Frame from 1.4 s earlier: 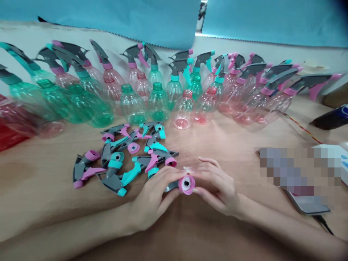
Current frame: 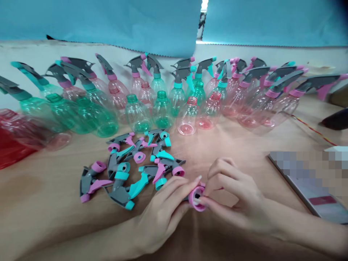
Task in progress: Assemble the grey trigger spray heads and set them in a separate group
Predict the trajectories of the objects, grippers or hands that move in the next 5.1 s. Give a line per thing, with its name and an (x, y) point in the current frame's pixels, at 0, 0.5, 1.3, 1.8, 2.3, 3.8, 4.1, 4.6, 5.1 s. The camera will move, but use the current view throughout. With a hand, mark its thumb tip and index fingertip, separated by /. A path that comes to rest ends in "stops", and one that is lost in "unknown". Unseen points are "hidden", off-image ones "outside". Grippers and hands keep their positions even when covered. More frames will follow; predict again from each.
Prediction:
grey spray head with pink collar and trigger: (196, 198) (197, 195) (199, 230) (200, 217) (202, 227) (207, 236) (207, 236) (201, 230) (197, 221)
small white ring gasket: (198, 197) hidden hidden hidden hidden (213, 234) hidden hidden hidden
left hand: (190, 200)/(201, 182) (187, 197)/(206, 180) (196, 238)/(209, 215) (203, 227)/(203, 207) (203, 241)/(210, 220) (205, 243)/(210, 221) (204, 242)/(208, 219) (201, 240)/(205, 218) (200, 227)/(202, 203)
right hand: (205, 196)/(209, 195) (206, 200)/(218, 202) (212, 240)/(222, 241) (213, 227)/(219, 219) (219, 245)/(225, 234) (223, 243)/(237, 234) (223, 249)/(233, 233) (213, 245)/(224, 230) (207, 225)/(217, 213)

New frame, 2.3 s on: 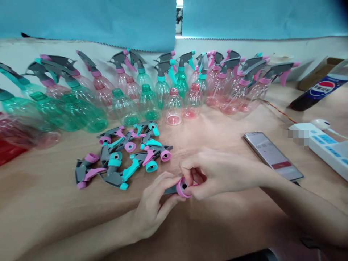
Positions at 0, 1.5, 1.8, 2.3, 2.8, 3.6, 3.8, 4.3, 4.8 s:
small white ring gasket: hidden (187, 192) hidden hidden hidden hidden (191, 177) (186, 185) (184, 187)
left hand: (181, 198)/(186, 183) (183, 201)/(186, 183) (182, 200)/(184, 182) (180, 199)/(182, 183) (180, 191)/(181, 173) (184, 195)/(185, 177) (184, 194)/(184, 175) (186, 190)/(187, 183) (185, 192)/(190, 177)
right hand: (191, 197)/(196, 189) (194, 195)/(204, 188) (191, 197)/(201, 187) (187, 198)/(195, 188) (183, 187)/(190, 177) (191, 182)/(201, 190) (192, 175)/(201, 182) (191, 196)/(196, 181) (184, 157)/(190, 149)

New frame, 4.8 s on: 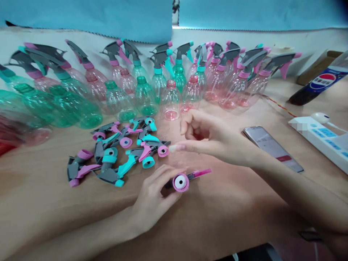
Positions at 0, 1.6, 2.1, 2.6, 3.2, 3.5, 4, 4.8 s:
grey spray head with pink collar and trigger: (182, 182) (180, 190) (180, 190) (177, 187) (177, 190) (177, 192) (181, 201) (217, 125)
small white ring gasket: (181, 182) (182, 188) (182, 188) (181, 187) (179, 186) (180, 187) (185, 197) (210, 150)
left hand: (182, 187)/(188, 172) (187, 194)/(186, 185) (186, 193)/(187, 187) (183, 189)/(186, 184) (183, 191)/(179, 172) (181, 191)/(179, 182) (183, 200)/(182, 176) (182, 190)/(189, 182)
right hand: (179, 149)/(186, 141) (192, 184)/(199, 188) (193, 187)/(196, 192) (190, 186)/(192, 196) (187, 191)/(189, 190) (193, 209)/(189, 202) (179, 214)/(181, 200) (204, 130)/(215, 127)

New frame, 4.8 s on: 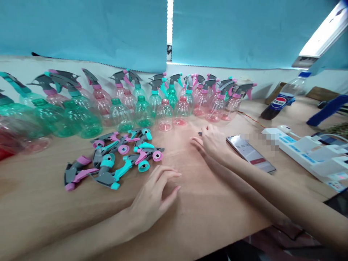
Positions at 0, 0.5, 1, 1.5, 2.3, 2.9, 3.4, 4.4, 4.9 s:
grey spray head with pink collar and trigger: (150, 153) hidden hidden hidden (155, 156) (182, 182) (180, 193) (182, 177) (182, 177)
small white ring gasket: (199, 154) (207, 138) stops
left hand: (175, 187)/(181, 179) (262, 222)/(261, 211) (252, 236)/(262, 220) (244, 225)/(253, 213) (158, 161)/(163, 152) (177, 176)/(181, 174) (174, 195)/(177, 194) (167, 181)/(175, 171) (164, 177)/(176, 173)
right hand: (193, 138)/(203, 136) (109, 145)/(115, 148) (114, 132)/(118, 134) (119, 132)/(124, 137) (174, 151)/(167, 144) (180, 185)/(176, 170) (177, 200)/(168, 183) (179, 181)/(171, 165) (178, 183)/(170, 170)

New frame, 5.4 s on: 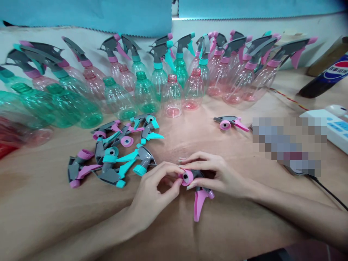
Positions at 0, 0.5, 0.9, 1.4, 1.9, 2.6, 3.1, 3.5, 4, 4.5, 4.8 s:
grey spray head with pink collar and trigger: (197, 182) (198, 190) (198, 187) (200, 189) (201, 187) (202, 190) stops
small white ring gasket: (186, 177) hidden hidden hidden (184, 178) (191, 183) (191, 186) (190, 186) (189, 187) hidden hidden
left hand: (180, 180)/(185, 178) (179, 182)/(182, 185) (180, 183)/(188, 183) (176, 181)/(187, 185) (175, 182)/(183, 184) (185, 197)/(195, 194) (182, 187)/(187, 185) (184, 187)/(185, 185) (184, 187)/(186, 189) (186, 190)/(185, 193) (186, 187)/(188, 191)
right hand: (191, 190)/(180, 172) (191, 192)/(179, 176) (190, 192)/(184, 174) (188, 200)/(183, 177) (192, 201)/(182, 175) (196, 204)/(180, 174) (196, 207)/(180, 177) stops

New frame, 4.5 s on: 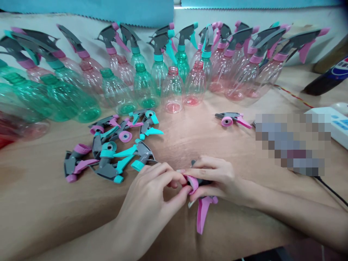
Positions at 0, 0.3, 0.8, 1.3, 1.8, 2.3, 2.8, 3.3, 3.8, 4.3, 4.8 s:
grey spray head with pink collar and trigger: (200, 188) (201, 187) (200, 187) (201, 184) (198, 184) (206, 157) (226, 143) (241, 132) stops
grey spray head with teal collar and trigger: (142, 154) (142, 154) (142, 154) (142, 154) (142, 154) (142, 154) (138, 163) (146, 162) (192, 205) (191, 214) (191, 205)
small white ring gasket: hidden hidden hidden (192, 179) (191, 179) (200, 152) (218, 141) (233, 133) stops
left hand: (185, 186)/(184, 190) (185, 184)/(187, 187) (185, 184)/(183, 190) (186, 182)/(189, 183) (184, 200)/(193, 189) (174, 191)/(188, 189) (141, 165)/(147, 160) (148, 179)/(142, 170) (176, 195)/(178, 195) (174, 219)/(175, 210) (174, 205)/(178, 204)
right hand: (193, 203)/(180, 175) (194, 201)/(180, 175) (192, 201)/(180, 174) (192, 202)/(184, 171) (193, 201)/(185, 172) (200, 163)/(198, 149) unknown

